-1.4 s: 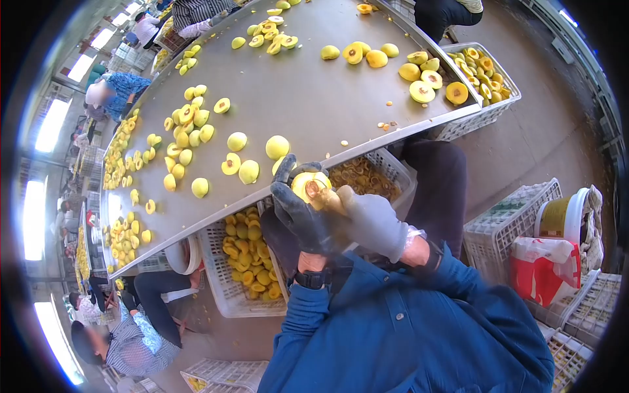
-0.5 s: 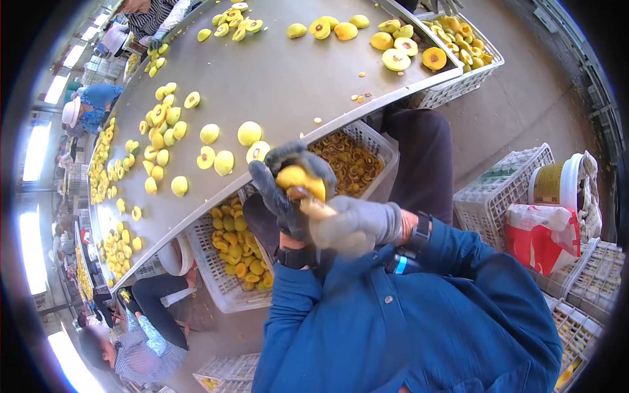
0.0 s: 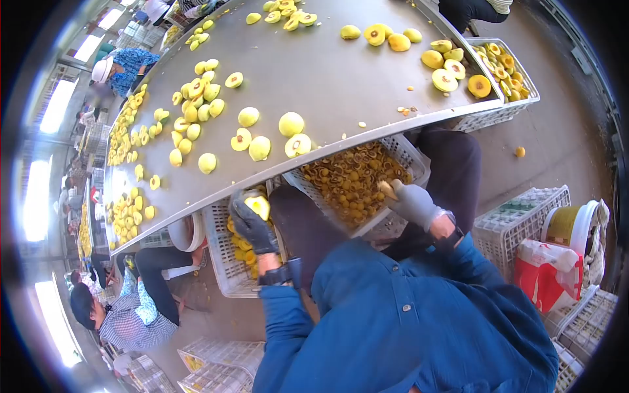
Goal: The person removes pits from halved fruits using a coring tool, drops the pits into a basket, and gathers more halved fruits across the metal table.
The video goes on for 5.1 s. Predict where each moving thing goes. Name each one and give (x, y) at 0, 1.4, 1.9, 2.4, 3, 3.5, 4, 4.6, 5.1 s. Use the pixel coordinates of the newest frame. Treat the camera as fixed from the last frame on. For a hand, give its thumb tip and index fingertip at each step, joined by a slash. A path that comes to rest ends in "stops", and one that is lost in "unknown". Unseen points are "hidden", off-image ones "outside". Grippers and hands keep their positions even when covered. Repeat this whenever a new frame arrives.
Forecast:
wooden-handled coring tool: (387, 190) (353, 189) (362, 205) (385, 190) (384, 202) (357, 140) (356, 184) (357, 195) (369, 221)
yellow peach half: (259, 148) (337, 172) (356, 183) (308, 174) hidden hidden hidden hidden hidden
yellow peach half: (298, 146) (298, 146) (298, 146) (298, 146) (297, 144) (333, 150) (339, 172) (354, 178) (381, 200)
left hand: (239, 200)/(240, 190) (315, 162)/(343, 157) (345, 164)/(358, 153) (275, 168)/(306, 151) (294, 144)/(282, 134) (329, 140)/(323, 124) (300, 168)/(323, 142) (323, 166)/(334, 143) (344, 176)/(373, 167)
right hand: (388, 199)/(395, 189) (352, 209)/(359, 203) (362, 226)/(362, 229) (389, 199)/(397, 192) (385, 209)/(393, 202) (344, 159)/(346, 148) (357, 202)/(369, 187) (356, 218)/(358, 217) (373, 249)/(377, 257)

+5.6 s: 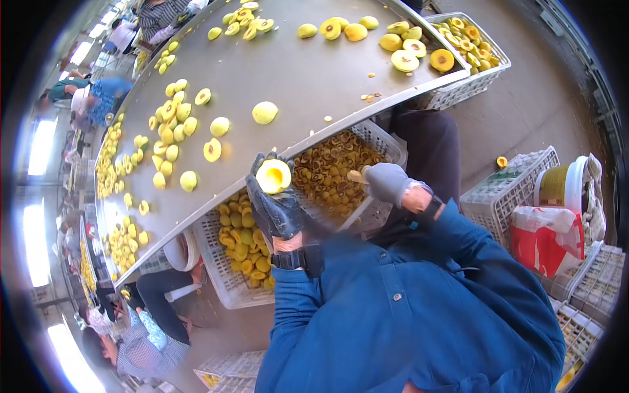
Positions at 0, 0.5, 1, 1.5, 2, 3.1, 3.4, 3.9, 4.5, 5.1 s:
wooden-handled coring tool: (357, 177) (359, 197) (333, 173) (294, 187) (305, 187) (353, 179) (359, 191) (359, 190) (307, 170) (321, 171)
yellow peach half: (212, 149) (212, 149) (222, 154) (266, 177) (283, 173) (272, 176) (230, 243) hidden hidden hidden
yellow peach half: (189, 181) (189, 181) (189, 181) (189, 181) (189, 181) (189, 181) (189, 181) (190, 172) (282, 162) (303, 150)
left hand: (248, 180)/(262, 158) (195, 181)/(180, 179) (225, 152)/(225, 148) (232, 184)/(250, 158) (259, 173)/(267, 155) (240, 178)/(264, 157) (210, 240)/(210, 235) (201, 165)/(191, 163) (268, 181)/(276, 164) (276, 158)/(294, 140)
right hand: (367, 186)/(370, 182) (364, 204)/(370, 199) (333, 186)/(339, 175) (298, 206)/(307, 188) (311, 211)/(316, 196) (363, 190)/(370, 180) (361, 200)/(365, 188) (359, 200)/(363, 187) (310, 191)/(318, 173) (326, 194)/(333, 182)

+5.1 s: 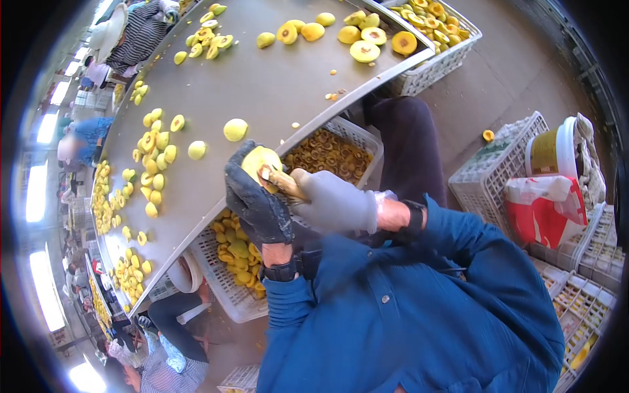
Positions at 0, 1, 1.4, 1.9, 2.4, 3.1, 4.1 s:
wooden-handled coring tool: (285, 184) (332, 179) (338, 179) (325, 184) (274, 187) (290, 181) (297, 182)
yellow peach half: (262, 167) (234, 199) hidden hidden hidden hidden hidden
yellow peach half: (198, 149) (198, 149) (198, 149) (209, 153) (251, 183) (266, 177) (272, 169)
left hand: (238, 179)/(255, 158) (212, 212)/(224, 186) (179, 212)/(170, 210) (203, 146)/(206, 140) (237, 196)/(252, 179) (230, 166)/(264, 156) (244, 175)/(256, 150)
right hand: (293, 205)/(300, 191) (340, 186)/(342, 180) (340, 186)/(345, 177) (329, 192)/(332, 183) (281, 201)/(289, 188) (305, 200)/(310, 185) (306, 206)/(305, 207)

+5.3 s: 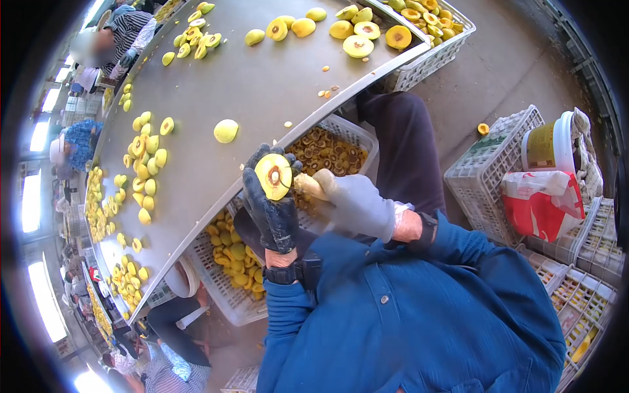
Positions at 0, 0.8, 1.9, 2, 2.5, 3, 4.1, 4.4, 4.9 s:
wooden-handled coring tool: (308, 185) (303, 192) (295, 200) (311, 184) (330, 189) (280, 175) (283, 186) (287, 185) (303, 199)
yellow peach half: (273, 176) (283, 185) (241, 202) (227, 220) hidden hidden hidden hidden hidden
yellow peach half: (226, 131) (226, 131) (226, 131) (226, 131) (226, 131) (232, 165) (253, 177) (259, 175) (271, 188)
left hand: (288, 169)/(270, 149) (289, 175)/(273, 155) (220, 205)/(236, 178) (220, 226)/(223, 206) (229, 141)/(212, 123) (210, 164)/(223, 144) (229, 178)/(238, 156) (234, 181)/(241, 155) (218, 198)/(254, 150)
right hand: (319, 204)/(319, 184) (311, 208)/(315, 199) (300, 212)/(295, 199) (321, 192)/(319, 182) (333, 197)/(340, 189) (286, 194)/(288, 176) (290, 207)/(290, 196) (295, 208)/(298, 198) (306, 223)/(306, 224)

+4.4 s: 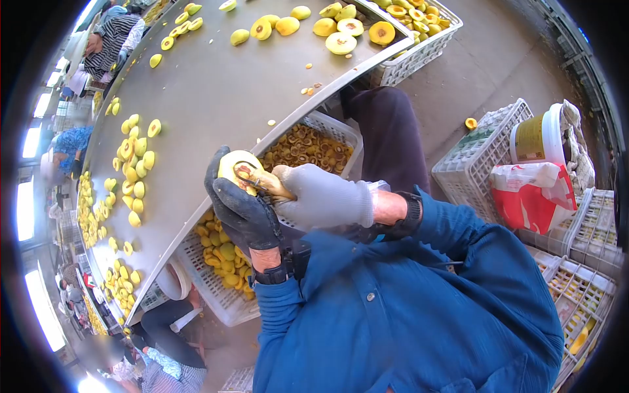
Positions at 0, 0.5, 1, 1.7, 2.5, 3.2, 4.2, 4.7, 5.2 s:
wooden-handled coring tool: (267, 182) (284, 195) (288, 210) (266, 199) (248, 191) (247, 118) (248, 116) (253, 112) (246, 112)
yellow peach half: (240, 172) (251, 185) (261, 199) (242, 186) (204, 254) hidden hidden hidden hidden
yellow peach half: (135, 219) (135, 219) (135, 219) (135, 219) (135, 219) (135, 219) (135, 219) (135, 219) (140, 193)
yellow peach half: (154, 128) (154, 128) (154, 128) (154, 128) (154, 128) (154, 128) (178, 111) (222, 69) (222, 69)
yellow peach half: hidden hidden hidden hidden hidden hidden (171, 125) (207, 78) (207, 78)
orange peach half: hidden hidden hidden hidden hidden hidden (170, 137) (256, 85) (256, 85)
yellow peach half: hidden hidden hidden hidden (147, 160) (147, 160) (213, 149) (276, 146) (276, 146)
yellow peach half: hidden hidden hidden hidden (117, 186) (139, 169) (205, 174) (236, 183) (236, 183)
yellow peach half: hidden hidden hidden hidden hidden hidden (148, 179) (148, 179) (158, 166)
yellow peach half: hidden hidden hidden hidden hidden hidden (141, 195) (141, 195) (164, 186)
yellow peach half: hidden hidden hidden hidden (135, 208) (135, 208) (135, 208) (135, 208) (150, 198)
yellow peach half: hidden hidden hidden hidden hidden (121, 200) (121, 200) (132, 203) (140, 174)
yellow peach half: hidden hidden hidden hidden hidden hidden (127, 188) (127, 188) (145, 157)
yellow peach half: hidden hidden hidden hidden hidden hidden (123, 186) (123, 186) (138, 162)
left hand: (214, 179)/(222, 153) (198, 196)/(234, 148) (220, 197)/(252, 169) (233, 185)/(242, 173) (204, 258)/(193, 249) (132, 167)/(121, 172) (160, 139)/(151, 130) (126, 207)/(121, 203) (143, 171)/(135, 161)
right hand: (276, 204)/(279, 194) (287, 219)/(288, 220) (300, 230)/(299, 225) (276, 200)/(278, 195) (248, 204)/(251, 191) (241, 130)/(242, 124) (242, 130)/(242, 122) (250, 124)/(247, 123) (242, 125)/(241, 119)

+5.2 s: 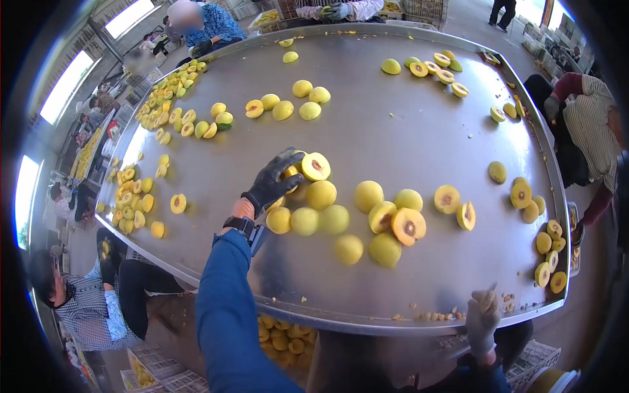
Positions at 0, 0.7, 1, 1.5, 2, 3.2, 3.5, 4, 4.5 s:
wooden-handled coring tool: (488, 298) (484, 297) (483, 297) (470, 366) outside outside outside outside outside
yellow peach half: (274, 202) (323, 271) (315, 259) (449, 392) outside (423, 369) (429, 374) (424, 375) outside
yellow peach half: (334, 219) (420, 297) stops
yellow peach half: (320, 195) (460, 267) stops
yellow peach half: (305, 221) (338, 250) (349, 261) stops
yellow peach half: (279, 220) hidden hidden hidden (395, 303) stops
yellow peach half: (291, 177) (439, 266) stops
yellow peach half: (316, 166) (414, 181) stops
yellow peach half: (300, 158) (440, 193) stops
left hand: (298, 180)/(300, 156) (415, 249)/(421, 218) (319, 259)/(315, 235) (417, 369)/(435, 327) (421, 392)/(427, 372) (389, 389)/(398, 376) (386, 389)/(394, 377) outside/(399, 385) outside
right hand: (474, 301)/(477, 295) (471, 306)/(483, 295) (472, 305)/(483, 297) (459, 380)/(472, 367) outside outside outside outside outside

